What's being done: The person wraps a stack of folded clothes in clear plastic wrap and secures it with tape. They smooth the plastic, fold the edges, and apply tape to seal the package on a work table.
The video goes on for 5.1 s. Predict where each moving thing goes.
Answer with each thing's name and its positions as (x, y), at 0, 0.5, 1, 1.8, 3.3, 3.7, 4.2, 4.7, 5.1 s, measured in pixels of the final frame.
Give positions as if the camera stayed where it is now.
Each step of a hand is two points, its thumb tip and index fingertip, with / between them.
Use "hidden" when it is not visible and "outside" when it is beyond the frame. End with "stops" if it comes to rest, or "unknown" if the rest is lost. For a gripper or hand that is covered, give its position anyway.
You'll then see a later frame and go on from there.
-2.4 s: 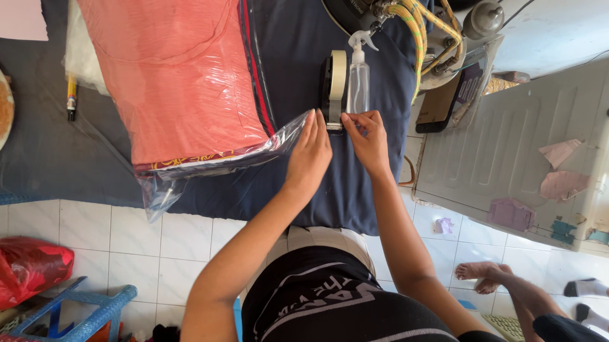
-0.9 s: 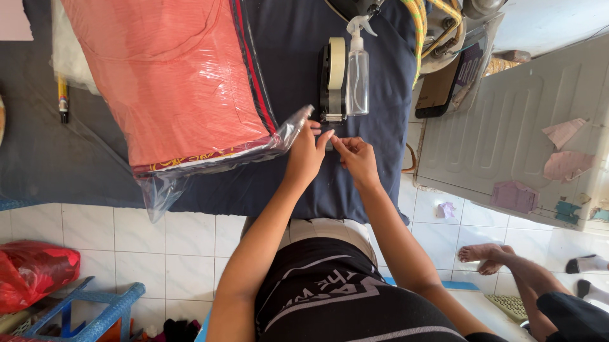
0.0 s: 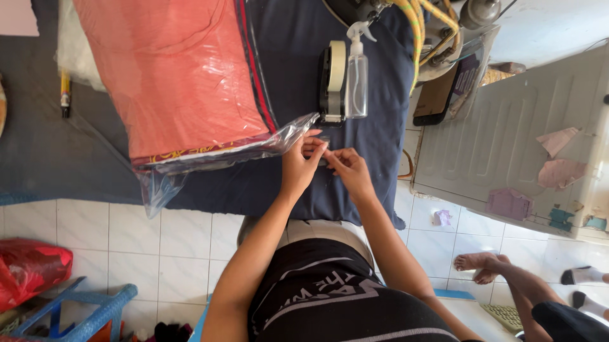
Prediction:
plastic-wrapped stack of folded clothes: (176, 71) (176, 71) (176, 71) (174, 74) (174, 67) (174, 50) (171, 44) (167, 42) (160, 44)
piece of clear tape: (324, 150) (337, 152) (336, 145) (327, 140) (312, 109) (272, 88) (261, 90) hidden hidden
left hand: (325, 144)/(319, 133) (335, 158)/(334, 150) (330, 150)/(333, 141) (315, 146)/(324, 138) (280, 114)/(268, 106) (263, 103)/(254, 88) (263, 107)/(256, 91) (289, 122)/(272, 85) (280, 123)/(255, 76)
right hand: (326, 152)/(327, 155) (337, 155)/(338, 150) (332, 149)/(338, 126) (324, 144)/(325, 134) (315, 107)/(315, 106) (274, 85)/(276, 84) (260, 90)/(263, 86) (259, 92)/(270, 59) (256, 94)/(266, 66)

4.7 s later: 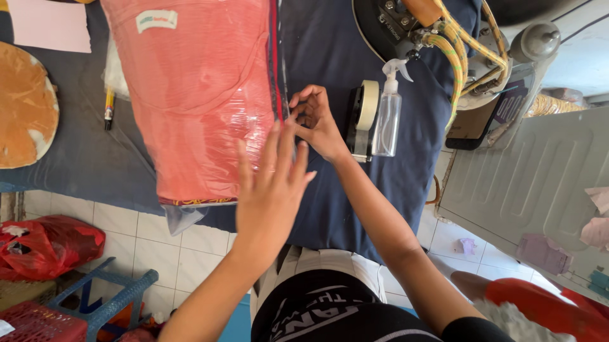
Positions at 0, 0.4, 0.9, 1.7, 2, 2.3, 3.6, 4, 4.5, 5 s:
plastic-wrapped stack of folded clothes: (202, 90) (196, 88) (198, 92) (204, 98) (195, 102) (202, 80) (208, 44) (209, 42) (209, 59) (206, 61)
left hand: (312, 172)/(299, 137) (304, 165)/(284, 120) (314, 169)/(305, 113) (279, 191)/(245, 145) (136, 172)/(138, 147) (169, 171)/(179, 148) (300, 100)/(287, 68) (293, 118)/(274, 88) (335, 183)/(347, 166) (351, 180)/(358, 168)
right hand: (287, 127)/(302, 96) (284, 128)/(297, 100) (287, 119)/(292, 109) (320, 137)/(329, 110) (251, 207)/(290, 168) (277, 155)/(316, 135) (331, 175)/(349, 157) (309, 198)/(315, 197) (347, 191)/(361, 184) (355, 191)/(359, 189)

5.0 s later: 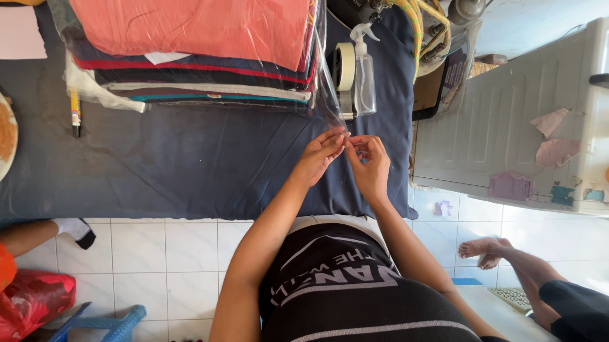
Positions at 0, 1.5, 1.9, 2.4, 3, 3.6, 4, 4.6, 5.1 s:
plastic-wrapped stack of folded clothes: (192, 27) (195, 37) (191, 38) (186, 15) (189, 22) stops
left hand: (341, 136)/(344, 126) (342, 133)/(339, 128) (340, 133)/(339, 126) (306, 147)/(313, 137) (350, 128)/(338, 100) (336, 121)/(331, 102) (334, 121)/(331, 103) (326, 122)/(332, 105) (341, 125)/(330, 118)
right hand: (348, 143)/(351, 141) (339, 154)/(341, 151) (356, 144)/(356, 144) (365, 119)/(362, 115) (346, 99)/(348, 106) (348, 106)/(350, 117) (351, 137)/(350, 145) (341, 132)/(340, 143) (335, 131)/(333, 142)

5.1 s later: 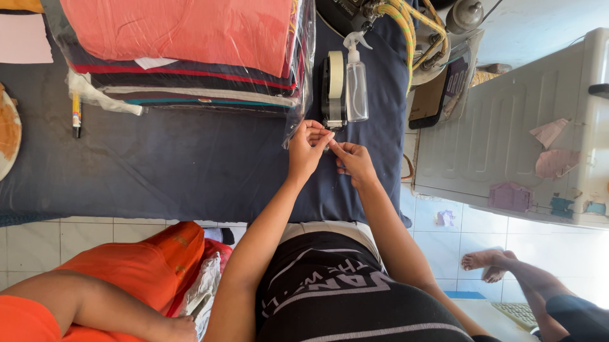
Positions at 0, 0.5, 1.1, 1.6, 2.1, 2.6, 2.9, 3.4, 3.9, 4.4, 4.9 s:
plastic-wrapped stack of folded clothes: (181, 28) (181, 28) (181, 28) (181, 28) (181, 28) (225, 63) (224, 63) (220, 63) (210, 59) (204, 43) (203, 38)
piece of clear tape: (330, 142) (316, 165) (304, 172) (295, 152) (294, 146) (290, 147) (294, 144) (280, 145) hidden hidden hidden
left hand: (333, 131)/(322, 124) (315, 159)/(313, 154) (297, 166)/(292, 162) (288, 152)/(284, 149) (288, 150)/(285, 146) (283, 149)/(279, 147) (294, 153)/(287, 150) (286, 147)/(273, 143) (273, 139)/(268, 137) (257, 120)/(252, 122) (245, 116)/(240, 117)
right hand: (326, 137)/(325, 148) (318, 172)/(317, 170) (314, 174)/(311, 172) (301, 148)/(303, 142) (297, 142)/(300, 135) (296, 146)/(291, 132) (295, 137)/(290, 126) (295, 144)/(295, 138) (268, 86)/(255, 57) (246, 89)/(228, 44) (235, 90)/(222, 42)

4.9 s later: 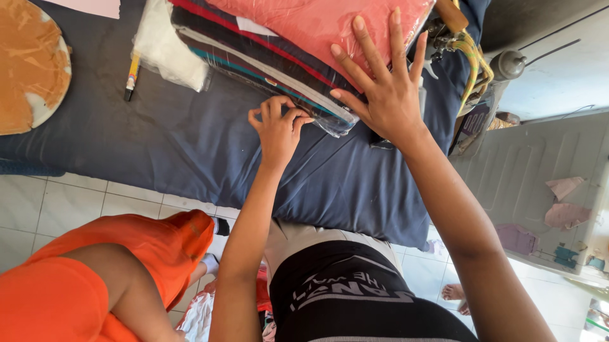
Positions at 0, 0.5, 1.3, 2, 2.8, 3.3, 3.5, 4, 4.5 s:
plastic-wrapped stack of folded clothes: (300, 36) (303, 32) (302, 40) (307, 39) (300, 50) (298, 52) (298, 53) (293, 54) (290, 53)
piece of clear tape: hidden hidden hidden (305, 133) (308, 142) (308, 142) (309, 144) stops
left hand: (309, 117)/(304, 117) (306, 118)/(301, 114) (308, 115)/(301, 115) (304, 134)/(301, 131) (304, 141)/(302, 140) (304, 139)/(301, 138) (305, 140)/(301, 140) (306, 141)/(301, 141) (306, 141)/(306, 141)
right hand: (328, 93)/(332, 46) (313, 139)/(317, 106) (318, 173)/(314, 152) (319, 137)/(308, 135) (312, 143)/(307, 140) (309, 146)/(303, 147) (310, 151)/(305, 150) (312, 154)/(309, 159) (314, 155)/(311, 158)

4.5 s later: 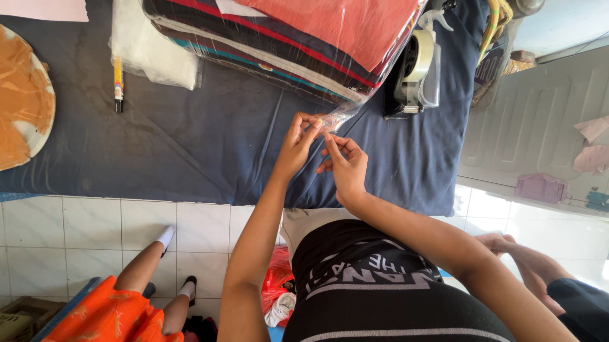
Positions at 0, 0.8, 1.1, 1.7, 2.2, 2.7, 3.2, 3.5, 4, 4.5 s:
plastic-wrapped stack of folded clothes: (287, 27) (293, 24) (293, 20) (302, 16) outside (331, 7) (326, 7) (321, 1) (320, 3) outside
piece of clear tape: (324, 126) (318, 118) (323, 116) (320, 113) hidden hidden hidden hidden hidden hidden
left hand: (317, 122)/(317, 122) (315, 120)/(311, 118) (322, 117)/(313, 114) (322, 119)/(316, 107) (323, 114)/(315, 105) (325, 114)/(316, 105) (319, 101)/(314, 103) (319, 98)/(313, 101) (319, 89)/(313, 95) (319, 86)/(305, 91)
right hand: (328, 136)/(325, 140) (320, 150)/(316, 149) (335, 135)/(331, 129) (336, 119)/(337, 104) (314, 124)/(312, 111) (312, 118)/(313, 111) (308, 110)/(298, 93) (319, 75)/(299, 44) (321, 77)/(303, 49) (331, 102)/(313, 82)

